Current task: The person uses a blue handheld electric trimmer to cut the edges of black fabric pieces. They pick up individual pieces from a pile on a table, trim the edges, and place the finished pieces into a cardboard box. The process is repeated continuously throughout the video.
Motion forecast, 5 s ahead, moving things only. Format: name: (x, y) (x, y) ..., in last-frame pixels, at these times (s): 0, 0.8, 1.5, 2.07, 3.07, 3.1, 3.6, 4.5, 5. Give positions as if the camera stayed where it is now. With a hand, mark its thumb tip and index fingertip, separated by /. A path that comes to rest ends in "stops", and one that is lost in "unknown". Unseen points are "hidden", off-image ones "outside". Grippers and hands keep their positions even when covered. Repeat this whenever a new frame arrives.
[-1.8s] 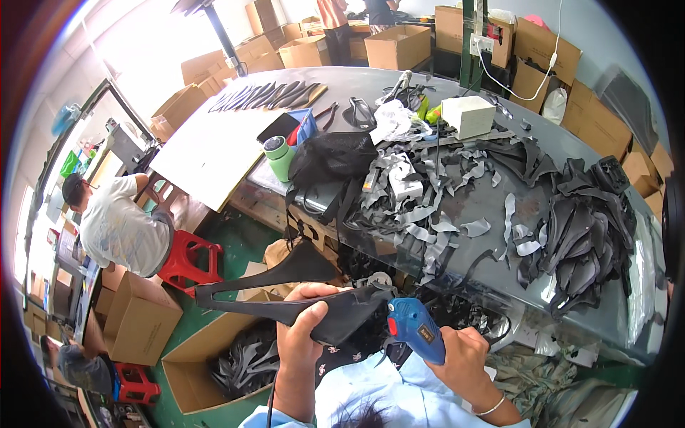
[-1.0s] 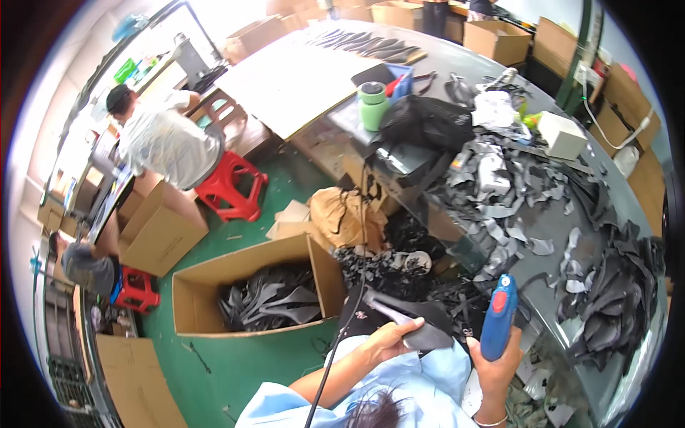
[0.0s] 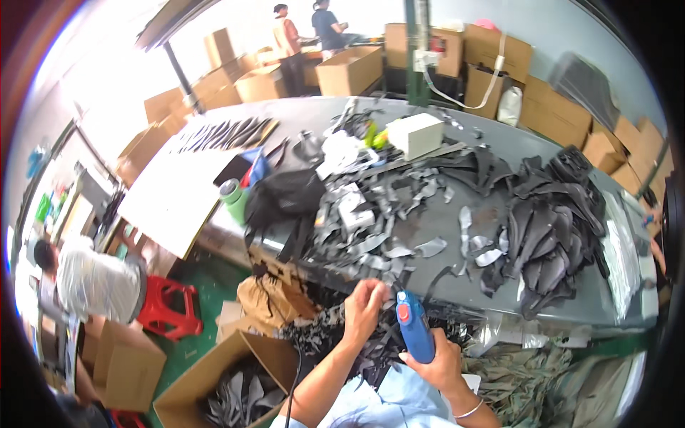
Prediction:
blue handheld electric trimmer: (415, 327) (458, 334) (475, 316) (445, 293) (356, 361) (356, 361) (394, 315) (389, 331) (362, 359)
black forked fabric piece: (477, 169) (471, 170) (444, 231) (384, 327) (327, 319) (327, 319) (356, 354) (290, 353) (282, 368)
left hand: (382, 287)/(384, 288) (472, 191)/(466, 196) (410, 286)/(411, 280) (378, 366)/(385, 349) (309, 375)/(303, 333) (310, 375)/(303, 333) (316, 348)/(338, 334) (295, 340)/(322, 313) (288, 357)/(291, 320)
right hand: (402, 358)/(426, 340) (442, 353)/(461, 340) (448, 335)/(468, 327) (424, 326)/(443, 307) (355, 394)/(377, 366) (355, 394)/(377, 366) (371, 363)/(403, 329) (370, 376)/(403, 342) (355, 401)/(385, 365)

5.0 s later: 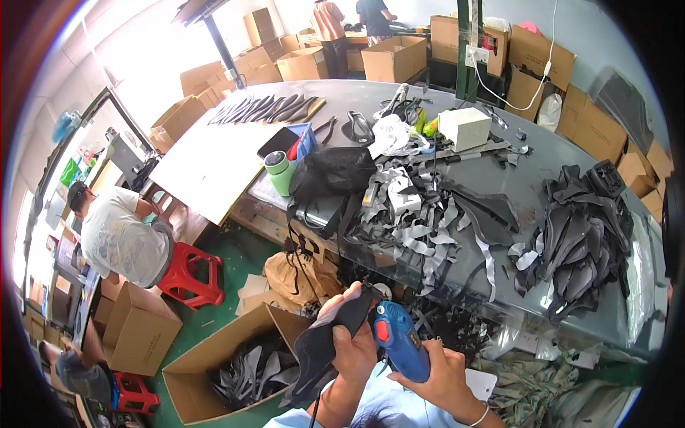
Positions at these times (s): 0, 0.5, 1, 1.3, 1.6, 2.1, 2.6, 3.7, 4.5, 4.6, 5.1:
blue handheld electric trimmer: (400, 340) (406, 339) (406, 342) (400, 342) (401, 342) (395, 349) (393, 351) (407, 338) (413, 338) (417, 339) (411, 349)
black forked fabric piece: (320, 343) (296, 321) (295, 325) (295, 329) (287, 322) (308, 290) (326, 321) (319, 342) (304, 340) (302, 336) (289, 318)
left hand: (333, 331)/(339, 294) (340, 309)/(353, 288) (343, 310)/(343, 288) (353, 312)/(348, 292) (357, 313)/(355, 293) (368, 327)/(375, 311) (383, 330)/(383, 319) (334, 300)/(331, 276) (356, 319)/(363, 299) (353, 317)/(361, 297) (365, 330)/(371, 314)
right hand: (387, 383)/(422, 349) (401, 372)/(428, 344) (401, 373)/(428, 348) (394, 378)/(420, 349) (396, 375)/(422, 348) (397, 382)/(420, 354) (387, 389)/(411, 358) (397, 378)/(427, 346) (410, 369)/(434, 344) (415, 369)/(438, 345) (426, 372)/(439, 354)

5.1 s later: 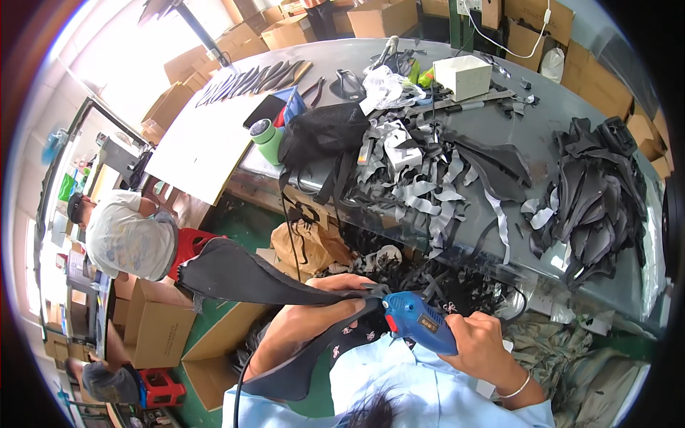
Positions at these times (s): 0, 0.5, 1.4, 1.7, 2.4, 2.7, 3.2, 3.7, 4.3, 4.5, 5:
blue handheld electric trimmer: (418, 322) (407, 330) (403, 320) (399, 322) (396, 316) (397, 318) (391, 332) (484, 234) (468, 243) stops
black forked fabric piece: (279, 300) (282, 311) (308, 300) (316, 309) (314, 310) (324, 309) (337, 377) (382, 304) (383, 287) (360, 298) (372, 296)
left hand: (363, 306)/(370, 287) (374, 309)/(389, 284) (294, 288)/(273, 261) (310, 296)/(286, 270) (332, 297)/(317, 271) (347, 297)/(348, 272) (374, 329)/(382, 306) (400, 320)/(429, 307) (370, 302)/(392, 287) (370, 309)/(386, 291) (349, 297)/(373, 286)
right hand: (436, 346)/(449, 327) (424, 355)/(438, 334) (410, 353)/(432, 325) (400, 356)/(424, 326) (403, 347)/(421, 322) (410, 345)/(425, 323) (404, 354)/(423, 330) (450, 284)/(473, 258) (439, 294)/(463, 265) (440, 289)/(462, 262) (436, 300)/(461, 263)

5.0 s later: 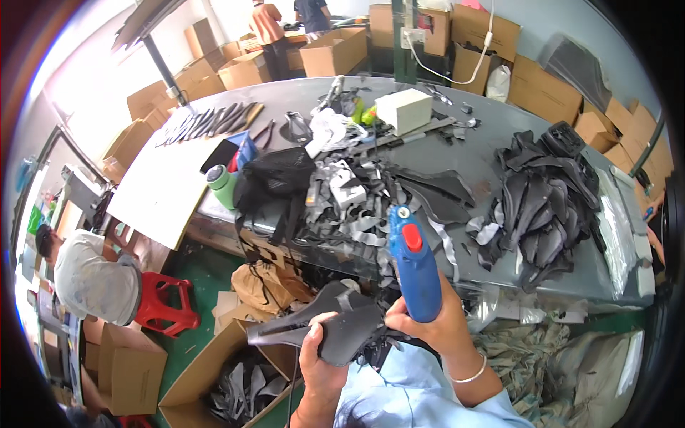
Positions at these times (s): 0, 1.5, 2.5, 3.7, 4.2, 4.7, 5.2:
blue handheld electric trimmer: (415, 266) (361, 338) (370, 339) (420, 295) (410, 302) (428, 312) (476, 267)
black forked fabric piece: (330, 324) (258, 340) (257, 332) (303, 367) hidden hidden hidden
black forked fabric piece: (438, 193) (438, 193) (438, 193) (438, 193) (438, 193) (437, 194) (417, 248)
left hand: (308, 327)/(330, 315) (267, 361)/(267, 332) (253, 340)/(264, 318) (294, 377)/(301, 374) (322, 340)/(326, 339) (432, 212)/(417, 215) (428, 291)/(429, 282)
right hand: (389, 322)/(409, 287) (358, 382)/(385, 344) (374, 374)/(398, 344) (407, 334)/(430, 304) (396, 341)/(421, 313) (410, 346)/(439, 326) (441, 295)/(470, 282)

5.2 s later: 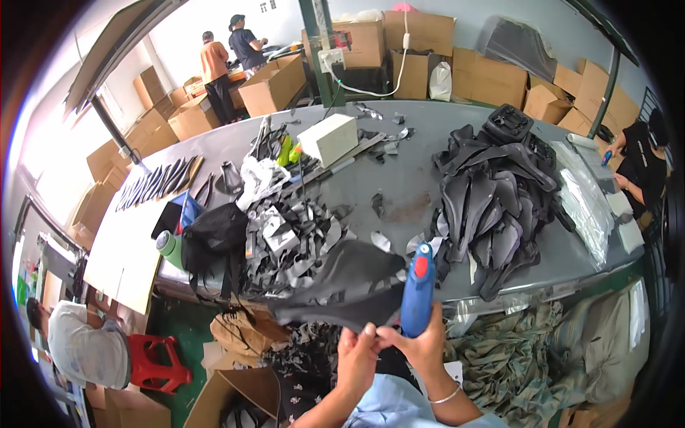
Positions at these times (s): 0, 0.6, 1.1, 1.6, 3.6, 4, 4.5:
blue handheld electric trimmer: (418, 292) (367, 309) (318, 387) (312, 384) (312, 386) (317, 383) (326, 378)
black forked fabric piece: (345, 289) (303, 377) (239, 360) (268, 355) (204, 415) (203, 415) (187, 404)
left hand: (371, 325)/(373, 315) (278, 369)/(277, 356) (242, 379)/(227, 364) (272, 382)/(261, 365) (218, 400)/(216, 364) (226, 396)/(227, 362) (225, 377)/(231, 356)
right hand: (384, 328)/(417, 308) (356, 352)/(375, 324) (336, 412)/(336, 386) (327, 412)/(334, 384) (322, 411)/(330, 385) (326, 411)/(334, 384) (347, 402)/(347, 378)

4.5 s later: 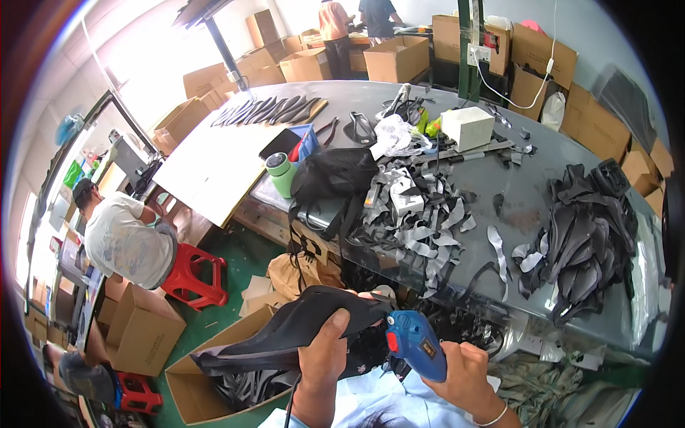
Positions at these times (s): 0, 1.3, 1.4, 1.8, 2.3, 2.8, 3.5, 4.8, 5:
blue handheld electric trimmer: (415, 345) (410, 346) (406, 349) (401, 356) (406, 355) (395, 354) (416, 342) (407, 360) (404, 358)
black forked fabric piece: (294, 335) (279, 303) (286, 297) (325, 312) (343, 323) (340, 323) (324, 350) (305, 326) (312, 322)
left hand: (343, 314)/(355, 293) (368, 322)/(372, 301) (366, 326)/(373, 305) (383, 321)/(387, 303) (398, 339)/(402, 321) (345, 289)/(350, 262) (363, 312)/(362, 286) (389, 341)/(403, 326) (382, 331)/(395, 315)
right hand: (421, 374)/(440, 349) (418, 374)/(435, 351) (417, 377)/(433, 353) (399, 393)/(420, 360) (402, 394)/(422, 359) (396, 390)/(418, 355) (412, 379)/(437, 347) (424, 386)/(436, 363) (415, 386)/(431, 363)

